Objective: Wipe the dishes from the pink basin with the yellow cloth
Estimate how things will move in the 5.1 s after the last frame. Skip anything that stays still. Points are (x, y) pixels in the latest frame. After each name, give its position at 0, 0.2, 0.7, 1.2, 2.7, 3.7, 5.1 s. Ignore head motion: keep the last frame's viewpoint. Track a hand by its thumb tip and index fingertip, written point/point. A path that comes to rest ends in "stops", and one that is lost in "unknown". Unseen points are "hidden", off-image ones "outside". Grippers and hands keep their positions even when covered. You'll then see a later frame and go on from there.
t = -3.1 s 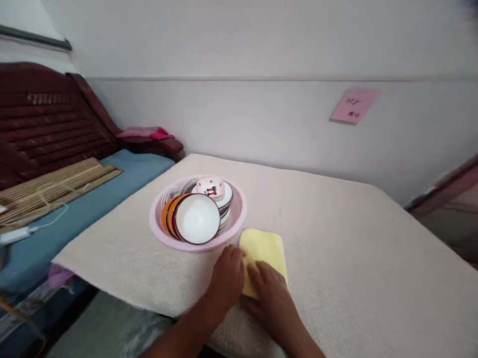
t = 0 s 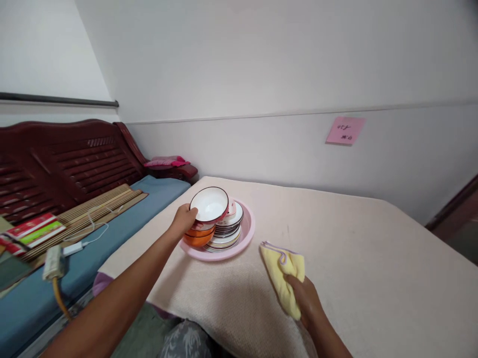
yellow cloth: (283, 275) (281, 275) (285, 275) (297, 271) (302, 289) (309, 286) (283, 273)
red bowl with white inside: (209, 206) (205, 207) (209, 203) (238, 221) (287, 267) (293, 269) (273, 261)
left hand: (197, 211)/(201, 209) (194, 212)/(198, 210) (200, 213)/(203, 208) (233, 238)/(234, 227) (285, 275)/(279, 262) (290, 289)/(279, 254) (271, 273)/(273, 254)
right hand: (285, 274)/(283, 273) (283, 274)/(281, 272) (286, 274)/(284, 272) (300, 272)/(295, 267) (308, 284)/(312, 279) (306, 271)/(308, 271) (281, 300)/(275, 286)

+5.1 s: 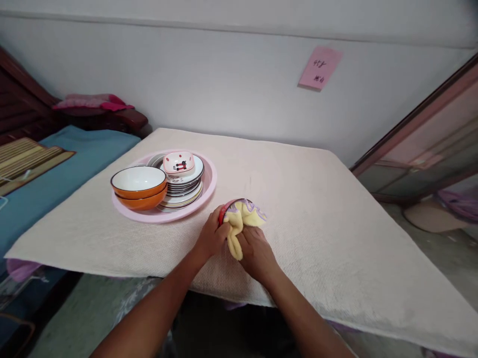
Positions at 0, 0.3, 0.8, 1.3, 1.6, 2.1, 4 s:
yellow cloth: (240, 222) (243, 223) (249, 226) (249, 217) (250, 221) (251, 218) (236, 226)
red bowl with white inside: (232, 212) (233, 213) (238, 220) (244, 228) (237, 225) (237, 224) (239, 242)
left hand: (228, 224)/(231, 206) (232, 220)/(232, 207) (238, 231)/(236, 211) (240, 237)/(238, 212) (237, 235)/(234, 213) (236, 237)/(233, 212) (230, 234)/(230, 219)
right hand: (236, 245)/(231, 235) (235, 240)/(232, 241) (251, 238)/(240, 224) (243, 236)/(235, 226) (244, 244)/(231, 232) (241, 237)/(232, 225) (252, 226)/(244, 210)

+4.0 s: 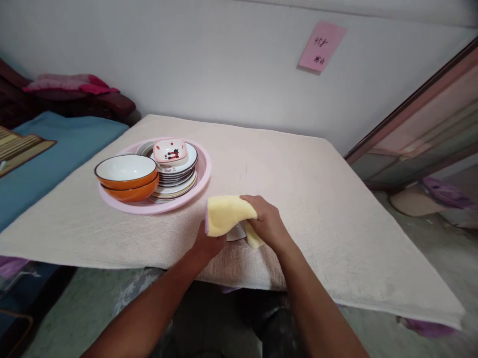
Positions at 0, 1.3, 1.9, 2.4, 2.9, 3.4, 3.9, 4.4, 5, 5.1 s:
yellow cloth: (232, 215) (256, 210) (254, 224) (257, 219) (248, 232) (251, 242) (254, 239) (262, 243) (271, 251) (273, 252)
red bowl with white inside: (235, 231) (238, 205) (239, 204) (239, 209) (235, 206) (240, 205) (238, 206) (240, 187) (306, 187) (308, 185)
left hand: (226, 223)/(225, 208) (233, 210)/(229, 199) (227, 203)/(228, 204) (233, 212)/(235, 219) (226, 208)/(225, 203) (226, 208)/(226, 204) (226, 212)/(228, 207) (236, 199)/(236, 197) (300, 188)/(291, 189) (303, 187)/(293, 188)
right hand: (247, 215)/(239, 199) (260, 208)/(260, 204) (256, 225)/(246, 210) (264, 201)/(244, 201) (252, 211)/(246, 201) (251, 211)/(247, 207) (252, 210)/(250, 208) (267, 230)/(263, 227) (270, 227)/(266, 226) (270, 227)/(266, 226)

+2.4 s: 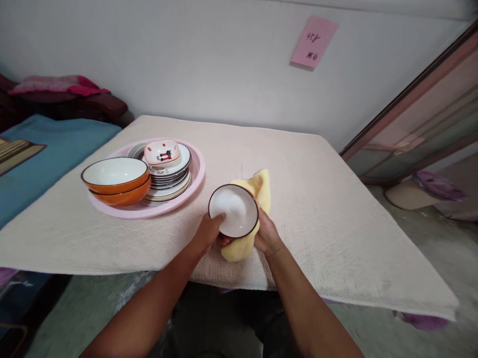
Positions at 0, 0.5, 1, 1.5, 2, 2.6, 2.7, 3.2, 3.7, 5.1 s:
yellow cloth: (252, 221) (242, 234) (246, 244) (249, 241) (258, 244) (267, 252) (268, 253) (271, 249) (259, 235) (255, 227)
red bowl with white inside: (233, 211) (229, 208) (234, 206) (233, 208) (235, 188) (302, 185) (303, 183) (310, 181) stops
orange bowl with white inside: (116, 174) (116, 174) (116, 174) (116, 174) (116, 174) (116, 174) (116, 174) (116, 174) (116, 174) (196, 181)
left hand: (227, 214)/(230, 221) (220, 210)/(220, 205) (220, 210)/(220, 206) (220, 214)/(223, 209) (230, 200)/(231, 199) (296, 187)/(287, 188) (298, 186)/(288, 187) (306, 179)/(297, 185) (136, 194)/(135, 201) (179, 200)/(186, 178)
right hand: (258, 202)/(238, 203) (246, 213)/(240, 202) (245, 212)/(241, 209) (246, 211)/(244, 210) (263, 231)/(259, 228) (266, 227)/(262, 226) (265, 227)/(262, 227) (266, 221)/(260, 217) (258, 218)/(255, 219) (261, 204)/(253, 204)

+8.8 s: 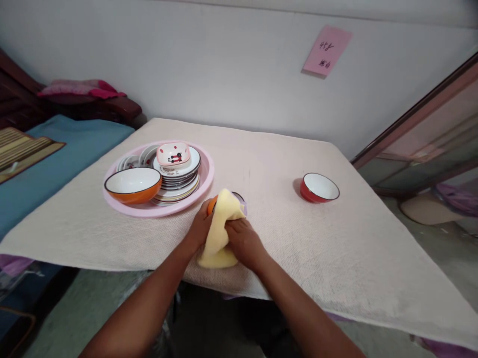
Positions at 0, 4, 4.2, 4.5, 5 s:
yellow cloth: (222, 229) (237, 223) (235, 221) (236, 215) (236, 223)
right hand: (227, 235)/(220, 229) (247, 217)/(248, 203) (246, 216)/(248, 202) (243, 216)/(243, 209) (252, 215)/(253, 201)

